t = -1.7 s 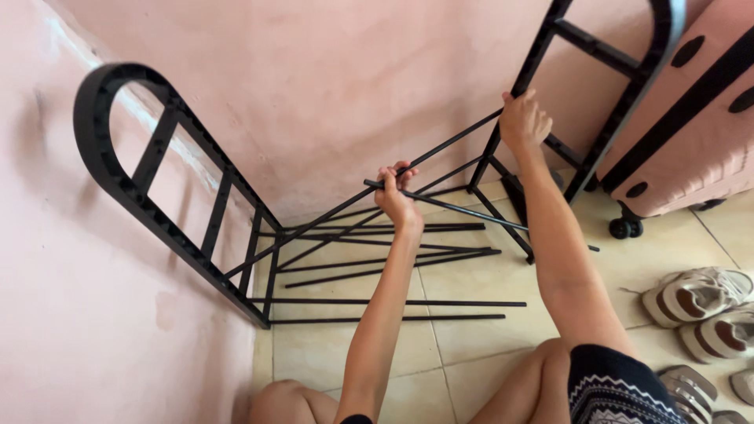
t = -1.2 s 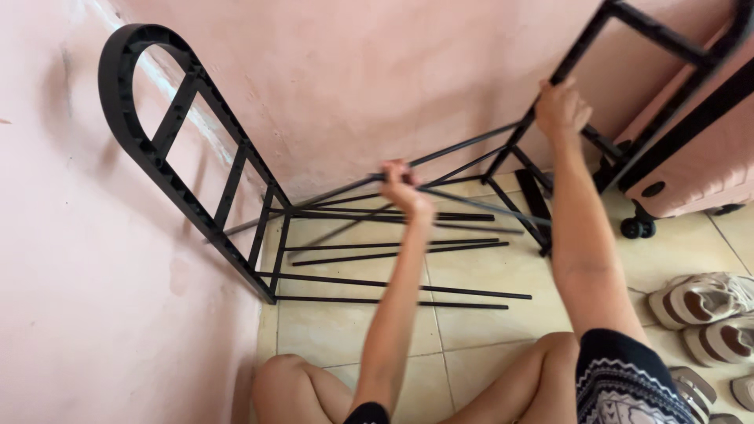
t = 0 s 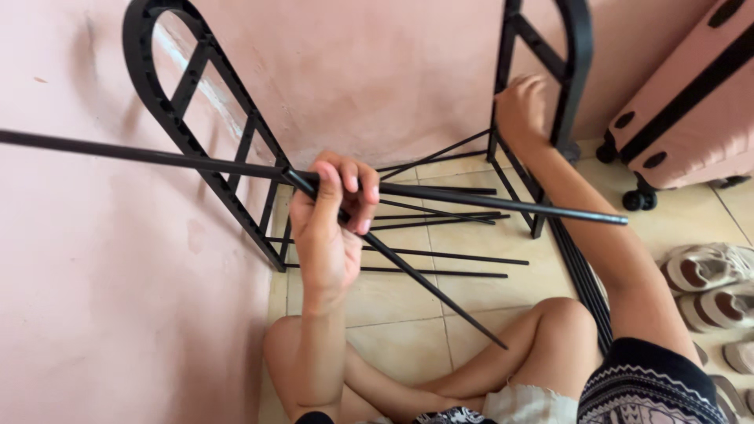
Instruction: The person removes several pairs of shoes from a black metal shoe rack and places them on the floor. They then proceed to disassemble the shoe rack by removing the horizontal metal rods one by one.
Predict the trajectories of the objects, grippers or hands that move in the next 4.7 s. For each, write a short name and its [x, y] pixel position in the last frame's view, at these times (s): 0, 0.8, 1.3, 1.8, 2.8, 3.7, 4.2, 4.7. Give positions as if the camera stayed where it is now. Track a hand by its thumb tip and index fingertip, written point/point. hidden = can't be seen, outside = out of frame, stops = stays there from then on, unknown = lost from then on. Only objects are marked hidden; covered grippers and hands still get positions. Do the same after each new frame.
black arched shoe rack side frame: [536, 100] [546, 117] stops
pair of black metal rods: [342, 194] [438, 240] [401, 281] outside [587, 256] [581, 248] [576, 244] hidden
left hand: [323, 167]/[350, 187] [500, 245]/[518, 260] [351, 234]/[416, 233] [507, 316]/[529, 281] [504, 359]/[512, 368] [487, 354]/[495, 361] [488, 353]/[494, 360] [502, 363]/[508, 370]
right hand: [497, 96]/[529, 74] [580, 352]/[548, 353] [489, 390]/[472, 385] [681, 412]/[662, 411] [599, 278]/[609, 283] [569, 241]/[583, 237] [565, 243]/[584, 232] [612, 312]/[638, 308]

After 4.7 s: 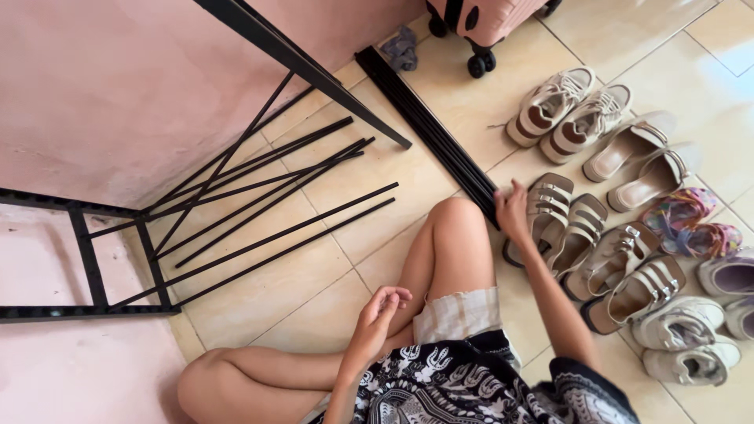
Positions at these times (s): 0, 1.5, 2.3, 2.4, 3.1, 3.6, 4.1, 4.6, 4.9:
black arched shoe rack side frame: [289, 53] [289, 53] [289, 53] [284, 9] outside outside outside outside outside
single black metal rod: [222, 165] [222, 165] [222, 165] [222, 165] [243, 144] [224, 148] [240, 155] [210, 110] [58, 78]
left hand: [398, 296]/[408, 297] [388, 306]/[398, 305] [319, 274]/[330, 271] [298, 243]/[308, 240] [328, 52]/[326, 54] [315, 47]/[313, 46] [312, 55]/[317, 45] outside outside
right hand: [496, 186]/[516, 172] [499, 235]/[494, 199] [368, 110]/[397, 80] [354, 97]/[379, 62] [358, 63]/[362, 82] [365, 50]/[367, 71] [367, 44]/[370, 63] [358, 51]/[363, 70] [367, 46]/[368, 57]

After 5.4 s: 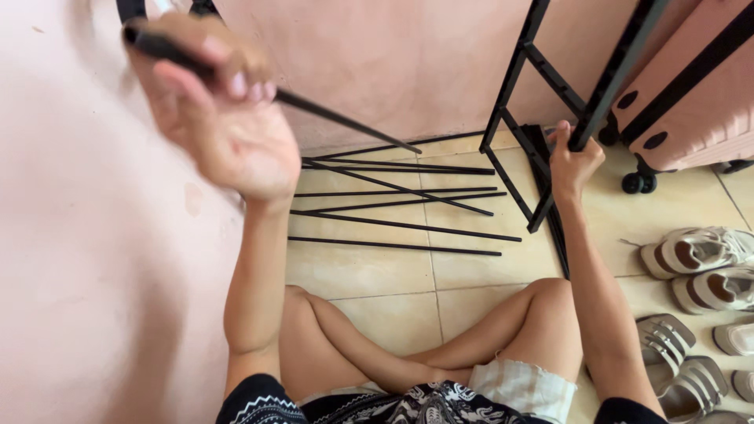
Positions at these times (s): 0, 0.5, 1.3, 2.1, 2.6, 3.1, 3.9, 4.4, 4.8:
black arched shoe rack side frame: [563, 71] [593, 65] [482, 130] [252, 185] [195, 185] [214, 201] [229, 183] stops
single black metal rod: [306, 106] [276, 223] [307, 291] [271, 351] hidden hidden [330, 347] [342, 322] [527, 203]
left hand: [163, 77]/[201, 65] outside/[5, 339] [47, 367]/[75, 358] [172, 421]/outside unknown
right hand: [562, 119]/[554, 140] [608, 113]/[592, 142] [523, 178]/[520, 188] [314, 225]/[326, 227] [276, 259]/[286, 257] [311, 247]/[311, 229] [307, 195]/[306, 165] [409, 300]/[382, 302] [543, 303]/[537, 293]

